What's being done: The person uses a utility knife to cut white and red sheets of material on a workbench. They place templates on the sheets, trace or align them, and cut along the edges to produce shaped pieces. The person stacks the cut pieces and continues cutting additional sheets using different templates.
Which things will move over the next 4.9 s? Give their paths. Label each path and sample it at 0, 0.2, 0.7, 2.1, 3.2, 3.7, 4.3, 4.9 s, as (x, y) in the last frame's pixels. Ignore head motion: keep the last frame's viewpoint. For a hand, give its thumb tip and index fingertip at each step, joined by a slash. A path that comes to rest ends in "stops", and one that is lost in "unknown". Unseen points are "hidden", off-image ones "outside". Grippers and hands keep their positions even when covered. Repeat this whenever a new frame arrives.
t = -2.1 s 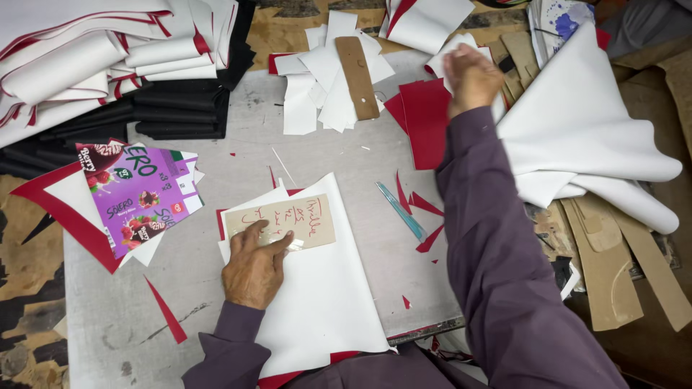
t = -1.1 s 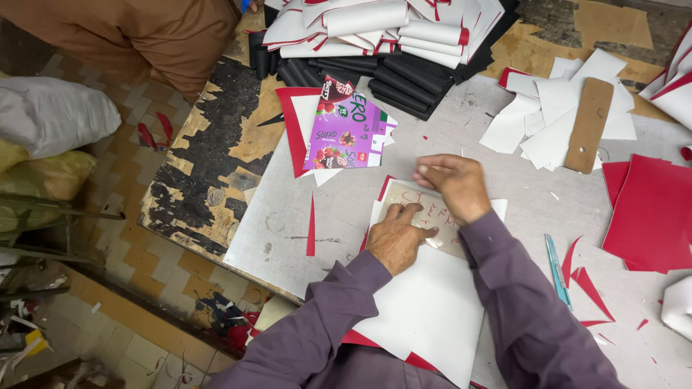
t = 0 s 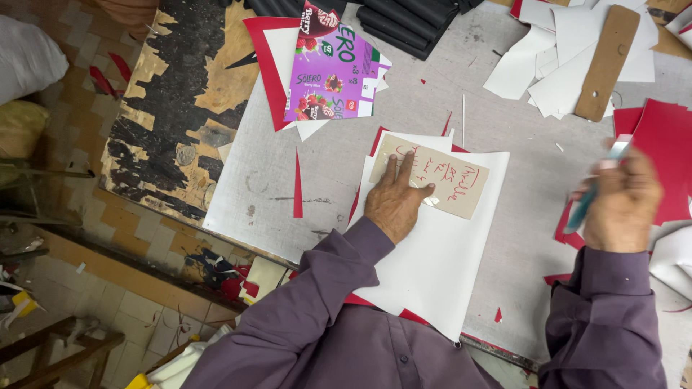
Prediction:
teal utility knife: (592, 189) (482, 139) (386, 137) (442, 138) (514, 209) (390, 198) (458, 229) (474, 236)
left hand: (408, 198)/(431, 186) (409, 198)/(427, 185) (419, 204)/(432, 185) (387, 196)/(412, 188) (375, 165)/(408, 169) (361, 168)/(421, 169) (368, 166)/(422, 169) (415, 195)/(450, 166)
right hand: (601, 160)/(600, 143) (487, 151)/(476, 131) (390, 162)/(370, 166) (395, 141)/(389, 128) (516, 219)/(507, 197) (376, 196)/(362, 182) (448, 234)/(433, 212) (473, 224)/(487, 204)

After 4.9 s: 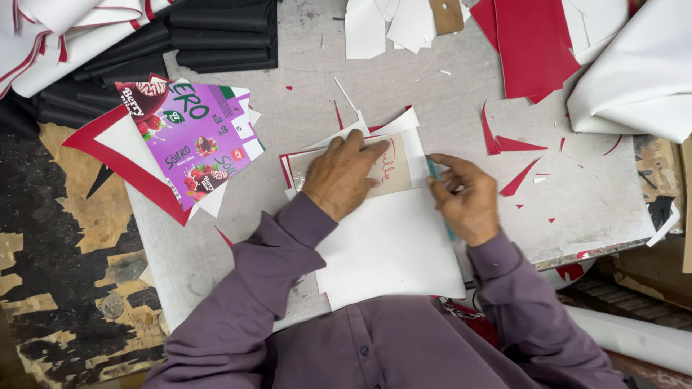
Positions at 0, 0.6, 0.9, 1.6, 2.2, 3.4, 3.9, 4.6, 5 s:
teal utility knife: (439, 190) (413, 158) (412, 171) (421, 213) (488, 137) (545, 163) (537, 89) (466, 56) (450, 58)
tan cardboard template with red writing: (351, 168) (351, 168) (351, 168) (351, 168) (351, 168) (446, 204) (433, 161) (413, 111) (397, 100)
folded white sheet with red backing: (381, 232) (381, 232) (381, 232) (381, 232) (381, 232) (381, 232) (411, 255) (399, 247) (401, 246)
white rectangular piece with red backing: hidden hidden hidden hidden hidden (437, 204) (419, 167) (380, 114) (391, 138)
small red rectangular offcut: hidden hidden hidden (415, 158) (453, 146) (480, 132) stops
left hand: (372, 187)/(383, 144) (378, 181)/(399, 136) (379, 189)/(396, 139) (380, 191)/(391, 139) (383, 193)/(375, 136) (362, 208)/(363, 151) (386, 240)/(393, 231) (364, 195)/(357, 188) (362, 197)/(360, 186)
right hand: (432, 180)/(433, 156) (407, 152)/(407, 138) (410, 168)/(409, 151) (416, 214)/(416, 198) (465, 143)/(471, 132) (509, 178)/(503, 164) (492, 108)/(490, 93) (439, 91)/(437, 69) (425, 95)/(427, 72)

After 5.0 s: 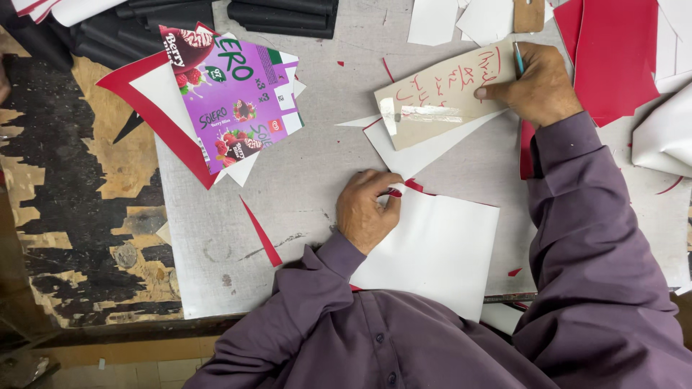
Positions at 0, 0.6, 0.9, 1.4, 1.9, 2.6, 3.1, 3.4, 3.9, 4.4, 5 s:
teal utility knife: (518, 61) (522, 67) (473, 161) (430, 183) (429, 188) (427, 192) (419, 201) (425, 178) (440, 181) (455, 184) (482, 173)
tan cardboard template with red writing: (448, 96) (451, 93) (457, 98) (457, 98) (457, 98) (461, 106) (478, 120) (480, 119) (482, 119) (487, 121) (479, 131)
left hand: (393, 192)/(393, 181) (385, 184)/(400, 169) (384, 182)/(404, 168) (379, 180)/(402, 156) (399, 148)/(370, 100) (400, 156)/(379, 126) (409, 144)/(402, 102) (408, 147)/(398, 104) (409, 147)/(398, 103) (409, 145)/(398, 103) (414, 159)/(399, 126)
right hand: (480, 95)/(488, 71) (477, 98)/(493, 69) (439, 167)/(455, 149) (416, 190)/(424, 173) (413, 191)/(418, 179) (417, 190)/(419, 180) (406, 198)/(410, 178) (431, 186)/(425, 169) (418, 175)/(406, 167) (439, 185)/(420, 171) (447, 143)/(438, 82)

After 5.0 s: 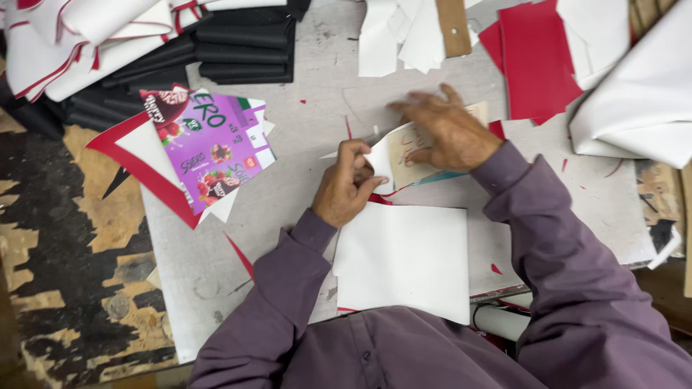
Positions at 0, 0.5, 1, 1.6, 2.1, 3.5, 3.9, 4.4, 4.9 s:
tan cardboard template with red writing: (435, 146) (509, 93) (469, 222) (540, 82) stops
folded white sheet with red backing: (402, 259) (402, 259) (402, 259) (402, 259) (402, 259) (422, 282) (375, 238) stops
white rectangular piece with red backing: (405, 153) (435, 139) (431, 244) (514, 67) stops
small red rectangular offcut: (496, 132) (496, 132) (496, 132) (496, 132) (489, 146) (544, 163) stops
narrow white and red trimmed strip: (335, 155) (335, 155) (335, 155) (424, 152) (249, 345) hidden hidden hidden hidden
left hand: (382, 178)/(364, 151) (373, 192)/(363, 165) (411, 218)/(437, 160) (387, 149)/(400, 143) (268, 301)/(257, 268) (356, 274)/(353, 263) (316, 205)/(316, 194) (313, 201)/(314, 183) (362, 252)/(349, 222)
right hand: (409, 160)/(390, 109) (455, 141)/(443, 137) (483, 214)/(465, 211) (533, 108)/(566, 86) (484, 154)/(499, 128) (487, 264)/(472, 258) (414, 194)/(417, 173) (450, 172)/(446, 162) (430, 193)/(427, 180)

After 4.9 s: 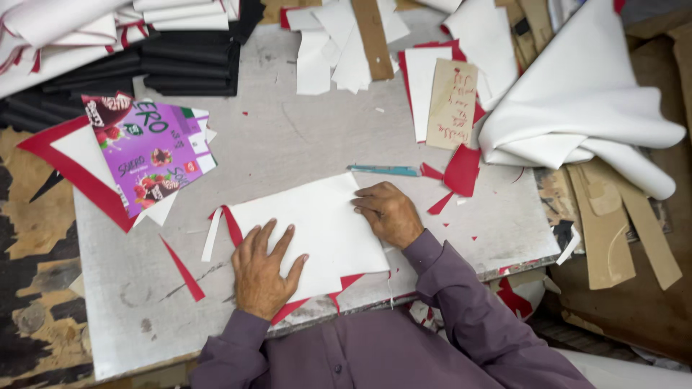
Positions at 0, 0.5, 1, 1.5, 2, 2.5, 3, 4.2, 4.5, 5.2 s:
teal utility knife: (384, 170) (384, 170) (384, 170) (384, 170) (384, 170) (384, 170) (384, 170) (356, 143) (229, 226) (194, 160)
tan cardboard template with red writing: (452, 104) (449, 95) (307, 175) (308, 213) (305, 211) (298, 211) stops
left hand: (304, 259)/(291, 230) (306, 257)/(290, 225) (303, 257)/(244, 213) (285, 255)/(258, 214) (277, 248)/(254, 215) (262, 250)/(256, 237) (258, 254)/(257, 240) (355, 265)/(330, 220) (360, 264)/(333, 222) (356, 266)/(326, 222)
right hand: (366, 201)/(362, 188) (429, 134)/(461, 116) (372, 199)/(351, 186) (348, 229)/(333, 217) (344, 226)/(341, 209) (342, 226)/(331, 212) (345, 223)/(332, 208) (375, 135)/(364, 119) (283, 219)/(258, 233) (249, 167)/(233, 176)

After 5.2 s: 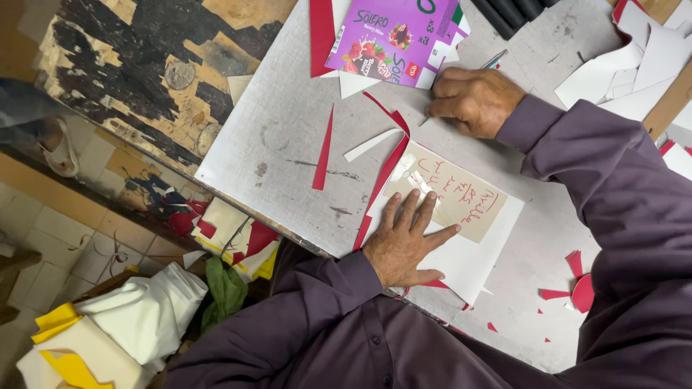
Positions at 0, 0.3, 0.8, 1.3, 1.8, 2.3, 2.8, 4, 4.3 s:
teal utility knife: (465, 88) (511, 165) (508, 266) (541, 339) (526, 334) (522, 324) (425, 265) (414, 220) (451, 241)
left hand: (443, 277)/(458, 223) (419, 228)/(440, 197) (411, 200)/(430, 200) (406, 199)/(430, 202) (399, 198)/(431, 200) (411, 187)/(433, 195) (412, 176)/(445, 193) (416, 181)/(456, 199) (418, 176)/(451, 199)
right hand: (449, 116)/(429, 112) (521, 176)/(503, 158) (528, 253)/(504, 235) (514, 314)/(519, 327) (516, 326)/(522, 324) (503, 327)/(505, 307) (431, 290)/(424, 261) (396, 219)/(386, 196) (434, 242)/(428, 217)

